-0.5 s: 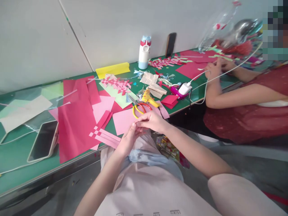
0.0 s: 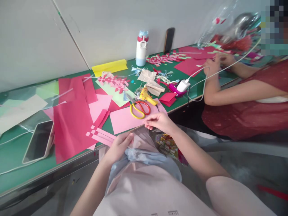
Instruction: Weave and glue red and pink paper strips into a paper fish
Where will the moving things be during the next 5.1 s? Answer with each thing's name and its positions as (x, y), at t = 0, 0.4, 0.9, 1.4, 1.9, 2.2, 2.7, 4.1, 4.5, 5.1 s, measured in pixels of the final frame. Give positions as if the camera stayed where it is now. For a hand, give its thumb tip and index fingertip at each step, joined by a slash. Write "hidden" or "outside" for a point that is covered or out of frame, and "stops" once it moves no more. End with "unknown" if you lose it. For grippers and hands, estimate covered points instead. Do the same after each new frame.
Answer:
left hand: (133, 133)/(131, 143) (133, 141)/(130, 152) (136, 140)/(139, 136) (133, 140)/(131, 151) (151, 147)/(151, 146) (141, 145)/(136, 154) (111, 141)/(109, 154) (81, 165)/(93, 151) (93, 167)/(95, 174) (67, 165)/(69, 174)
right hand: (144, 123)/(143, 123) (141, 131)/(141, 129) (140, 154)/(140, 154) (139, 137)/(139, 138) (135, 154)/(136, 154) (143, 136)/(141, 137) (129, 149)/(128, 150) (49, 188)/(58, 188) (62, 181)/(70, 179) (99, 177)/(101, 178)

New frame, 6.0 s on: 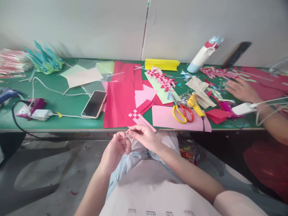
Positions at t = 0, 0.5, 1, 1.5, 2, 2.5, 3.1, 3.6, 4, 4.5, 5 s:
left hand: (117, 132)/(125, 140) (104, 135)/(120, 131) (102, 139)/(117, 134) (94, 142)/(113, 134) (101, 150)/(108, 135) (100, 150)/(102, 142) (108, 148)/(103, 138) (104, 148)/(106, 144) (71, 153)/(72, 151) (54, 174)/(55, 175) (73, 165)/(75, 162)
right hand: (127, 131)/(126, 133) (123, 139)/(119, 140) (119, 137)/(120, 139) (122, 130)/(123, 132) (114, 140)/(118, 143) (116, 139)/(118, 141) (113, 136)/(107, 142) (117, 132)/(105, 145) (117, 131)/(102, 142) (103, 162)/(98, 155) (104, 166)/(95, 160)

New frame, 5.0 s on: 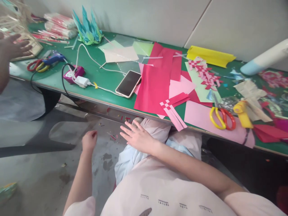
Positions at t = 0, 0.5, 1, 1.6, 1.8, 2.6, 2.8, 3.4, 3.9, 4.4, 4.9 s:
woven red and pink paper fish: (170, 107) (170, 107) (170, 107) (170, 107) (170, 105) (164, 106) (165, 105) (168, 105) (171, 104) (169, 104) (188, 81)
scissors with yellow and red handles: (220, 112) (220, 112) (220, 112) (220, 112) (220, 112) (218, 110) (218, 109) (215, 112) (216, 117) (213, 119) (228, 93)
left hand: (96, 133)/(97, 132) (108, 136)/(106, 135) (116, 124)/(116, 122) (162, 110)/(161, 108) (172, 107)/(170, 105) (168, 104)/(168, 96) (169, 103)/(167, 99) (180, 103)/(170, 102) (185, 99)/(176, 100) (184, 99)/(176, 101) (194, 86)/(211, 79)
right hand: (127, 142)/(120, 134) (143, 116)/(125, 122) (148, 120)/(142, 129) (195, 117)/(194, 121) (209, 118)/(210, 119) (225, 121)/(229, 115) (228, 120)/(228, 116) (227, 122)/(228, 117) (224, 121)/(218, 114) (222, 119)/(208, 119) (247, 90)/(231, 95)

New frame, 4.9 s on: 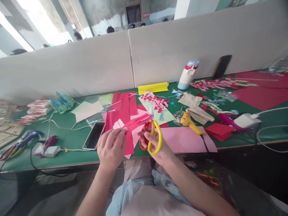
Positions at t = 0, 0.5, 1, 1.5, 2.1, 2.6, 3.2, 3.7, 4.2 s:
woven red and pink paper fish: (125, 128) (140, 141) (137, 149) (124, 145) (121, 143) (125, 144) (124, 146) (126, 146) (127, 145)
scissors with yellow and red handles: (151, 128) (160, 136) (158, 137) (162, 139) (155, 160) (154, 163) (153, 166) (154, 167) (155, 168)
left hand: (123, 135)/(127, 130) (132, 153)/(128, 145) (136, 150)/(141, 151) (128, 144)/(128, 144) (126, 143)/(125, 142) (129, 143)/(128, 144) (129, 144)/(126, 142) (132, 144)/(130, 143) (133, 145)/(132, 143)
right hand: (145, 133)/(146, 134) (148, 138)/(152, 132) (145, 143)/(146, 137) (157, 142)/(155, 142) (155, 161)/(149, 166) (152, 170)/(150, 167) (152, 180)/(151, 165) unknown

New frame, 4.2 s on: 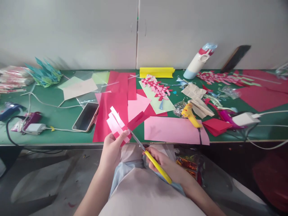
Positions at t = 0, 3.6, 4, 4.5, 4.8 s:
woven red and pink paper fish: (122, 130) (117, 126) (132, 130) (137, 133) (130, 131)
scissors with yellow and red handles: (148, 155) (155, 151) (165, 130) (166, 128) (172, 126)
left hand: (131, 131)/(128, 129) (124, 126)/(122, 130) (138, 132)/(135, 131) (144, 135)/(141, 133) (139, 132)/(137, 131)
right hand: (145, 163)/(147, 160) (154, 158)/(152, 158) (151, 134)/(156, 131) (150, 132)/(158, 134) (157, 131)/(165, 132)

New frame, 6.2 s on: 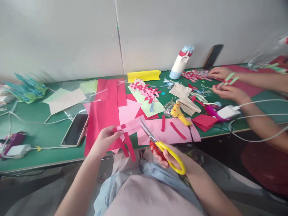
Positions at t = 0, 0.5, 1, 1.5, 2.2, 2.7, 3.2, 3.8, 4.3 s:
woven red and pink paper fish: (122, 131) (123, 138) (124, 143) (128, 149) (130, 152) (135, 156) (136, 158) (139, 157) (139, 157)
scissors with yellow and red handles: (160, 148) (160, 148) (157, 156) (158, 166) (161, 177) (161, 182) (160, 185) (161, 183) hidden
left hand: (124, 131)/(124, 132) (121, 143)/(127, 138) (123, 155)/(125, 160) (130, 155)/(132, 159) (136, 156)/(135, 157) (141, 160)/(139, 162) (142, 162)/(141, 162) (146, 161)/(145, 165) (145, 160)/(145, 165)
right hand: (163, 149)/(153, 152) (159, 149)/(154, 154) (157, 156)/(154, 161) (157, 169)/(155, 174) (162, 182)/(160, 184) (158, 191)/(161, 191) (158, 193)/(159, 190) (157, 190)/(154, 189) unknown

